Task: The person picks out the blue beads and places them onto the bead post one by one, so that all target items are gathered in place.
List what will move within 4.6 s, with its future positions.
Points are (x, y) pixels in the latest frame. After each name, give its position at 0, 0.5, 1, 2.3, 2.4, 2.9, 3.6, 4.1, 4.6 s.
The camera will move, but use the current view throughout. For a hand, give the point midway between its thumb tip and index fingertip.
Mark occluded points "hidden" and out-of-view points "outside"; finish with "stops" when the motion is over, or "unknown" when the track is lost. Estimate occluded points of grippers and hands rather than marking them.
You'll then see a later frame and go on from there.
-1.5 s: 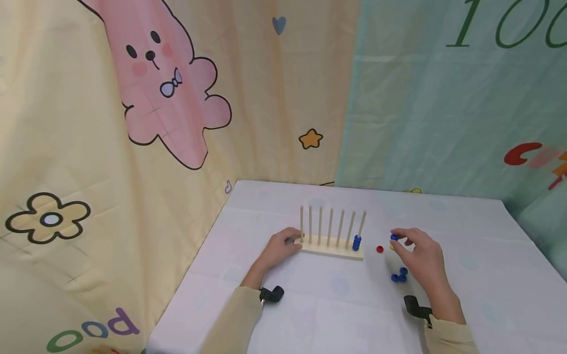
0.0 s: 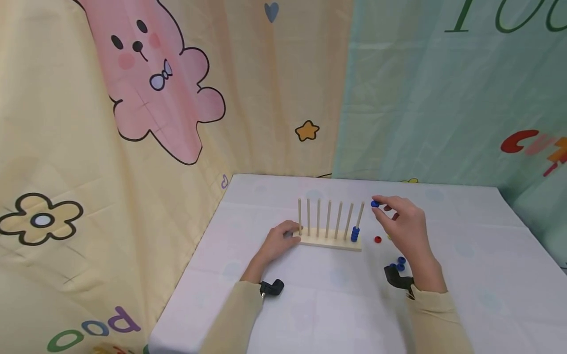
blue bead: (376, 204) (369, 201) (365, 201) (362, 204) (362, 205) (361, 207) (360, 210) (360, 214) (359, 217)
right hand: (373, 204) (367, 201) (362, 202) (359, 204) (359, 205) (360, 206) (358, 211) (357, 214) (357, 217)

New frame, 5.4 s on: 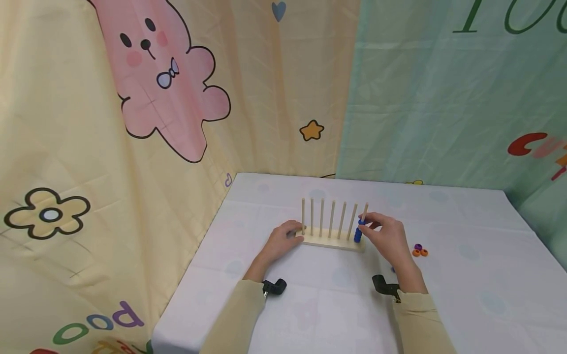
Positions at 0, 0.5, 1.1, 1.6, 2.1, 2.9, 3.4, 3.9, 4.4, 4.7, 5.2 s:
right hand: (359, 224) (359, 228) (359, 228) (369, 226) (390, 231) (408, 250) (408, 261) (404, 262) (406, 264) stops

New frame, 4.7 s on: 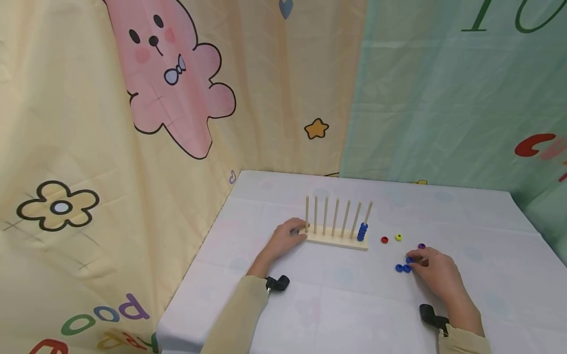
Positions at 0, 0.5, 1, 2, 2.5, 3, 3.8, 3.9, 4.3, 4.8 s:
blue bead: (409, 260) (413, 256) (414, 252) (408, 239) (402, 231) (398, 224) (391, 212) (391, 211) (388, 207) (382, 203)
right hand: (410, 264) (412, 261) (413, 257) (405, 241) (401, 234) (397, 226) (389, 215) (388, 213) (386, 208) (380, 205)

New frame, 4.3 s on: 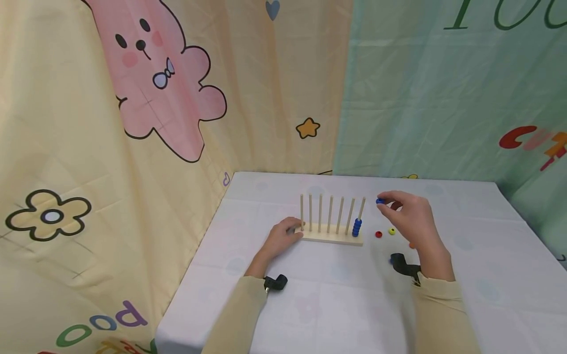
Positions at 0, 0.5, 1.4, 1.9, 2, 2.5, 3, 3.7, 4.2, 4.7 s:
blue bead: (380, 202) (374, 198) (366, 195) (364, 197) (364, 197) (363, 201) (363, 204) (362, 204) stops
right hand: (378, 203) (372, 200) (363, 197) (362, 199) (362, 200) (362, 202) (362, 205) (362, 207) stops

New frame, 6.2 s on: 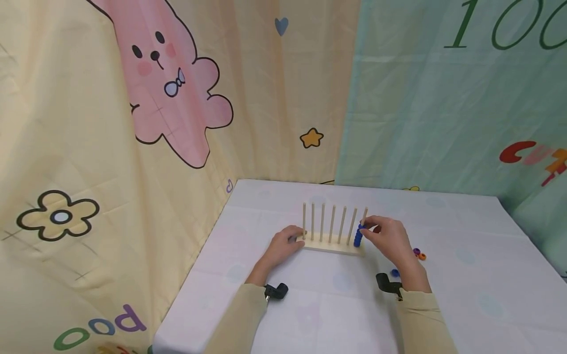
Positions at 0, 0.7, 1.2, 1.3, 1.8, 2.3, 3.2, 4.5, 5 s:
right hand: (362, 229) (361, 231) (368, 231) (371, 232) (384, 238) (391, 253) (401, 274) (403, 274) (401, 268)

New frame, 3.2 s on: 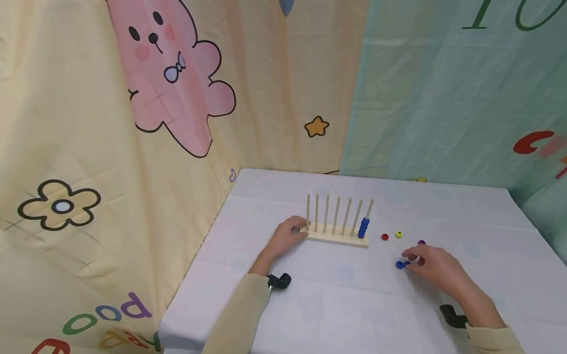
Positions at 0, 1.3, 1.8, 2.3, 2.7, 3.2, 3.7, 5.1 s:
blue bead: (407, 264) (409, 260) (408, 255) (401, 245) (397, 235) (392, 223) (386, 214) (374, 200)
right hand: (405, 266) (407, 266) (406, 260) (398, 250) (394, 240) (389, 229) (384, 219) (371, 204)

